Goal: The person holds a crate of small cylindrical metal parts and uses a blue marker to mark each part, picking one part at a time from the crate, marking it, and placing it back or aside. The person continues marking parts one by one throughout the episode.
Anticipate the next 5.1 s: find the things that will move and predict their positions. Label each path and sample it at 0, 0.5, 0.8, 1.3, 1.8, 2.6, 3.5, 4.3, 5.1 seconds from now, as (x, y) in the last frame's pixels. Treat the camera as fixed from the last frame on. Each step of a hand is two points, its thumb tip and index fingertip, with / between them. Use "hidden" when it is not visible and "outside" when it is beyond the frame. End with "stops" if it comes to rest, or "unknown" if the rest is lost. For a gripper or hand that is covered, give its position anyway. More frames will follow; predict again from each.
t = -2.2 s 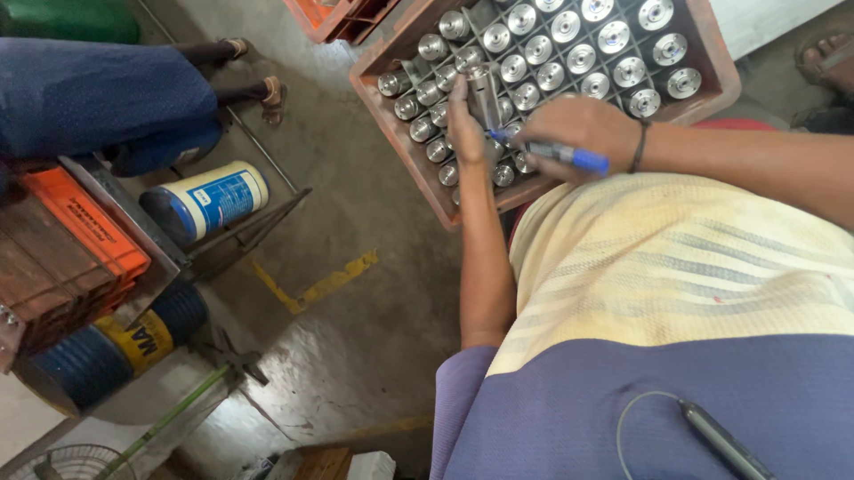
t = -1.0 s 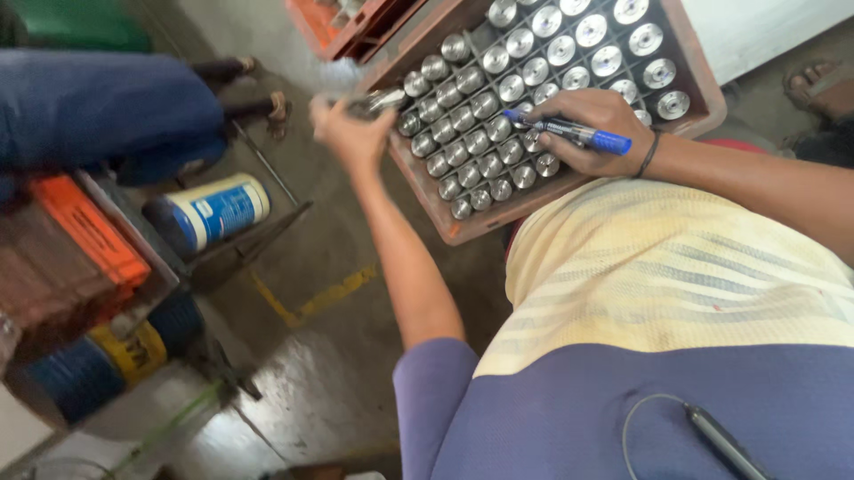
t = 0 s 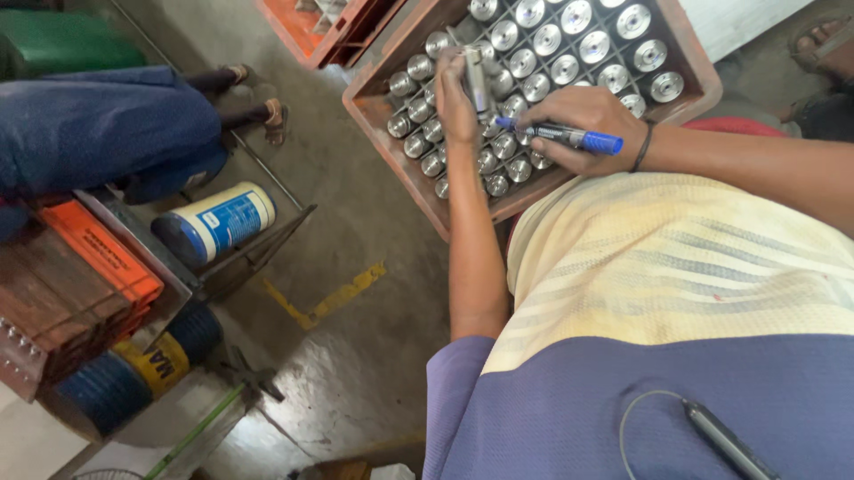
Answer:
blue marker: (559, 133) (572, 111) (561, 120) (562, 116) (530, 157) (541, 144) (543, 184) (549, 156) (547, 168)
steel cylinder: (476, 83) (458, 41) (461, 41) (460, 24) hidden hidden hidden hidden hidden
steel cylinder: (399, 125) (399, 125) (399, 125) (400, 122) (459, 126) (399, 123) stops
steel cylinder: hidden hidden hidden hidden hidden hidden (459, 158) (442, 175) hidden
left hand: (466, 56)/(473, 43) (416, 108)/(396, 92) (479, 72)/(447, 47) (415, 131)/(382, 119) (428, 113)/(454, 98) (413, 119)/(386, 114) (427, 150)/(453, 133) (462, 166)/(457, 157) (438, 135)/(463, 118)
right hand: (538, 138)/(527, 120) (545, 118)/(535, 97) (536, 131)/(526, 110) (536, 128)/(527, 107) (512, 167)/(497, 155) (519, 157)/(507, 140) (524, 187)/(511, 173) (528, 172)/(514, 154) (529, 180)/(514, 167)

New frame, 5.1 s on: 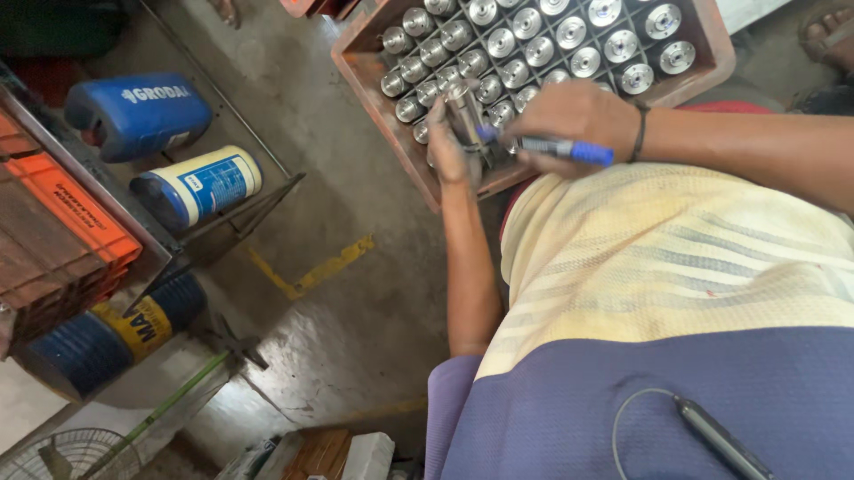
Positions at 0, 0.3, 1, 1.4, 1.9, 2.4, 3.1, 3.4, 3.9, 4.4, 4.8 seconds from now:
blue marker: (548, 145) (555, 136) (624, 65) (724, 47) (649, 84) (586, 114) (612, 86) (622, 76) (601, 103) (609, 84) (608, 81)
steel cylinder: (466, 116) (473, 117) (478, 163) (471, 154) hidden hidden hidden hidden hidden hidden hidden
steel cylinder: hidden hidden hidden hidden (470, 15) (515, 39) (484, 6) hidden hidden hidden hidden
steel cylinder: hidden hidden hidden hidden hidden outside outside outside (523, 27) outside outside
left hand: (434, 107)/(461, 89) (443, 96)/(467, 82) (489, 166)/(480, 154) (497, 149)/(472, 147) (485, 15)/(453, 3) (485, 11)/outside (507, 12)/outside outside outside outside outside
right hand: (529, 157)/(513, 142) (529, 154)/(515, 139) (588, 74)/(588, 51) (685, 39)/(687, 19) (611, 86)/(610, 60) (565, 111)/(557, 84) (585, 87)/(577, 62) (590, 79)/(584, 52) (574, 99)/(567, 76) (580, 88)/(575, 64) (582, 82)/(579, 59)

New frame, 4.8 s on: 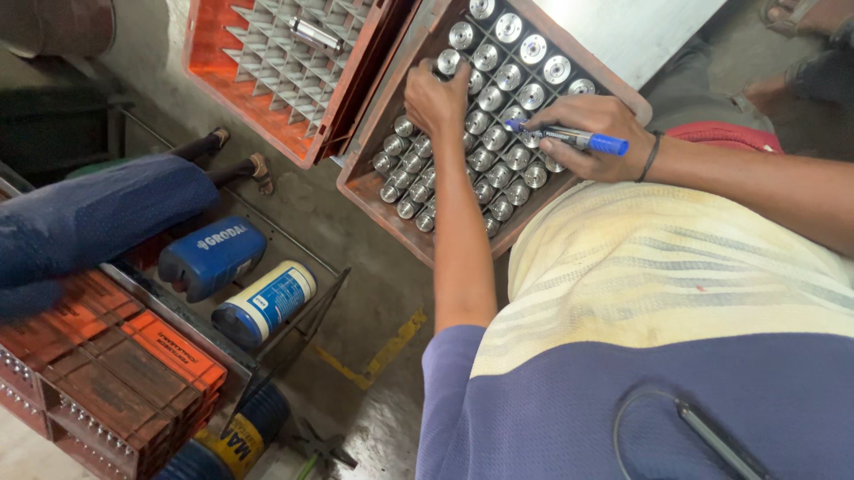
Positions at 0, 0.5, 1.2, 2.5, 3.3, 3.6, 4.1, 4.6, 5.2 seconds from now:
blue marker: (567, 136) (561, 144) (564, 134) (562, 141) (565, 124) (578, 115) (565, 131) (565, 133) (579, 110)
steel cylinder: (448, 63) (489, 106) (454, 76) (454, 57) hidden hidden hidden hidden hidden
steel cylinder: hidden (434, 84) hidden (486, 115) (446, 74) hidden hidden hidden hidden
steel cylinder: hidden hidden hidden hidden (466, 30) (467, 29) (497, 82) (488, 88) (461, 36)
left hand: (463, 67)/(429, 64) (465, 87)/(492, 76) (472, 77)/(436, 64) (460, 98)/(480, 89) (460, 63)/(448, 58) (485, 24)/(453, 24) (466, 65)/(497, 51) (475, 60)/(480, 43) (482, 68)/(455, 54)
right hand: (545, 143)/(536, 127) (539, 158)/(524, 140) (541, 144)/(532, 126) (539, 159)/(527, 142) (542, 135)/(528, 120) (555, 126)/(542, 109) (543, 141)/(530, 125) (544, 138)/(533, 121) (556, 119)/(545, 99)

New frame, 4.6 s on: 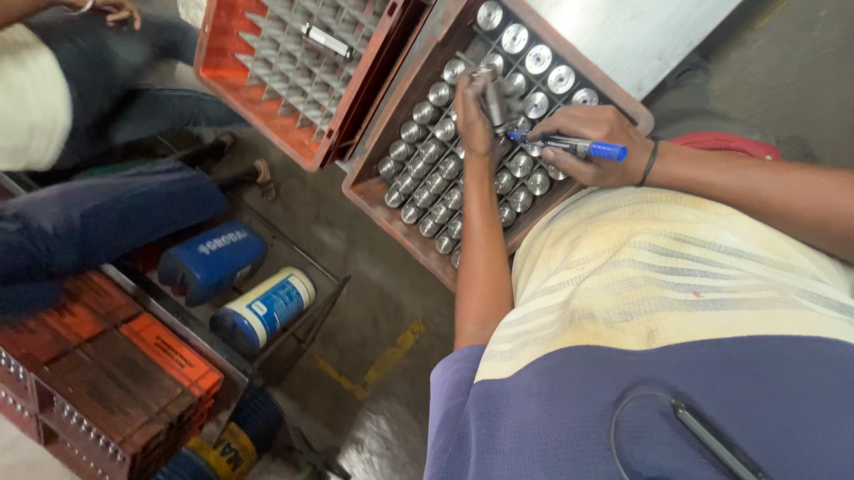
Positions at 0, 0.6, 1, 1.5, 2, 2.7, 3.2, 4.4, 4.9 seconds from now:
blue marker: (567, 144) (581, 123) (574, 137) (571, 153) (582, 130) (584, 144) (588, 127) (574, 147) (582, 120)
steel cylinder: (492, 100) (467, 49) (467, 49) (467, 49) (467, 49) (467, 49) (467, 49) (467, 49) hidden
steel cylinder: hidden (477, 74) (504, 98) (500, 100) hidden hidden hidden hidden hidden
steel cylinder: (514, 39) (514, 39) (514, 39) (514, 39) (511, 42) (515, 91) (495, 64) hidden (507, 46)
steel cylinder: (490, 15) (490, 15) (490, 15) (490, 15) (490, 15) (490, 15) (490, 15) (510, 86) (483, 24)
left hand: (480, 72)/(485, 56) (487, 81)/(461, 67) (480, 77)/(509, 67) (483, 79)/(491, 70) (528, 44)/(491, 38) (485, 70)/(522, 62) (512, 59)/(491, 49) (495, 69)/(503, 61) (468, 42)/(450, 26)
right hand: (547, 149)/(536, 132) (559, 130)/(548, 111) (549, 150)/(540, 132) (552, 154)/(541, 136) (559, 135)/(550, 117) (561, 144)/(552, 127) (564, 133)/(555, 116) (554, 147)/(547, 131) (557, 126)/(550, 106)

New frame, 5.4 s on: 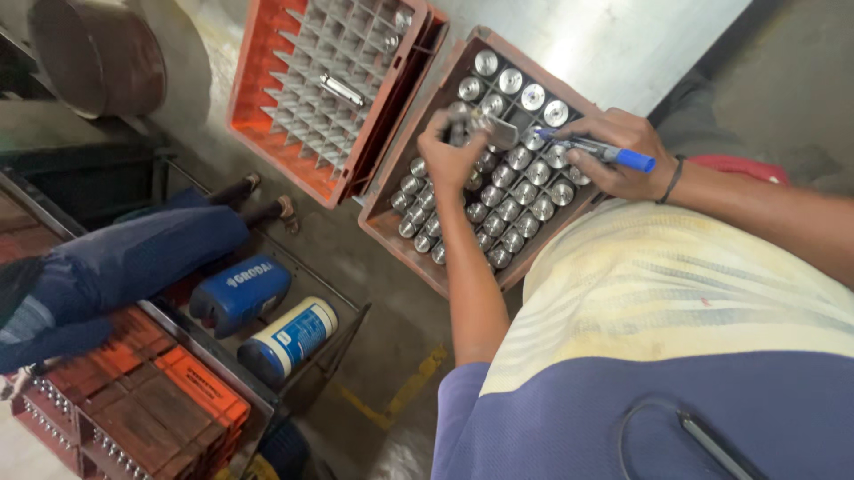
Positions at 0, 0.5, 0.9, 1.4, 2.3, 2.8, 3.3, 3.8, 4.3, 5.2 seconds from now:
blue marker: (594, 148) (585, 168) (599, 157) (615, 145) (597, 177) (616, 156) (595, 191) (626, 163) (644, 156) (622, 182)
steel cylinder: (491, 129) (515, 135) (506, 128) hidden hidden hidden hidden hidden hidden hidden
steel cylinder: (532, 96) (532, 96) (532, 96) (500, 109) (526, 125) (529, 100) (529, 100) (529, 100) hidden hidden
steel cylinder: hidden hidden hidden hidden (554, 115) (554, 115) (554, 115) (554, 115) (524, 126) (526, 132)
left hand: (492, 117)/(478, 109) (498, 111)/(516, 103) (523, 123)/(494, 115) (514, 111)/(499, 101) (510, 108)/(519, 104) (551, 146)/(515, 139) (496, 113)/(537, 103) (533, 139)/(516, 133) (546, 126)/(525, 110) (544, 123)/(535, 125)
right hand: (567, 158)/(556, 139) (564, 178)/(554, 166) (574, 161)/(568, 147) (586, 150)/(579, 132) (577, 179)/(569, 162) (592, 161)/(584, 143) (575, 186)/(565, 171) (598, 168)/(589, 151) (611, 157)/(607, 141) (598, 186)/(590, 170)

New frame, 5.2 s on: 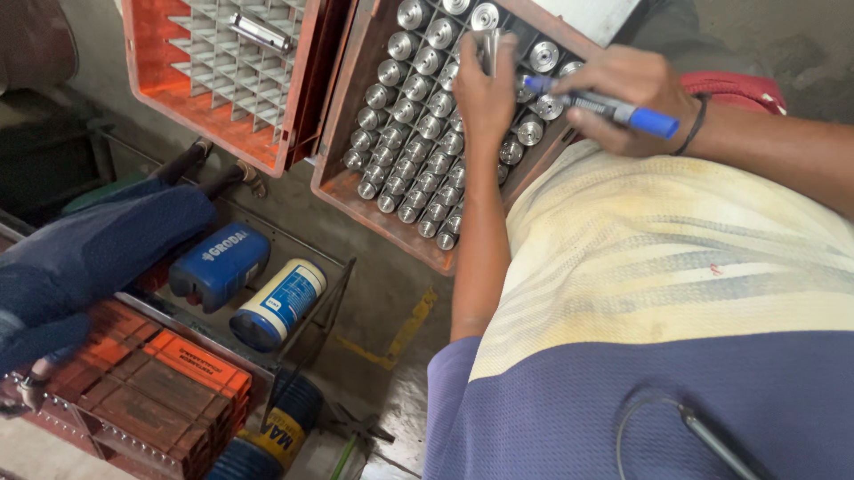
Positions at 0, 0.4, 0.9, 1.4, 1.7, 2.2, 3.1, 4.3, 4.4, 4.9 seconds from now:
blue marker: (600, 104) (611, 87) (587, 97) (593, 129) (632, 78) (626, 63) (654, 41) (658, 62) (662, 61) (633, 85)
steel cylinder: (490, 53) (513, 35) hidden hidden hidden hidden hidden hidden hidden hidden
steel cylinder: hidden (523, 89) (504, 67) (513, 81) (524, 96) hidden hidden hidden hidden hidden
steel cylinder: hidden hidden hidden hidden hidden (490, 13) (180, 12) stops
steel cylinder: hidden hidden hidden hidden hidden (555, 95) (554, 102) (535, 113) (542, 106) (549, 103)
steel cylinder: hidden hidden hidden hidden hidden (532, 52) (532, 52) (532, 52) (532, 52) (498, 63)
left hand: (509, 40)/(500, 44) (541, 90)/(508, 101) (469, 45)/(506, 33) (488, 59)/(509, 51) (541, 91)/(522, 83) (550, 36)/(512, 41) (567, 101)/(534, 113) (550, 108)/(531, 89) (553, 110)/(536, 92) (503, 51)/(502, 41)
right hand: (574, 112)/(564, 94) (578, 92)/(574, 73) (561, 115)/(548, 96) (568, 130)/(556, 115) (596, 81)/(592, 62) (596, 67)/(588, 50) (619, 44)/(614, 27) (620, 63)/(609, 51) (626, 62)/(618, 47) (597, 94)/(591, 77)

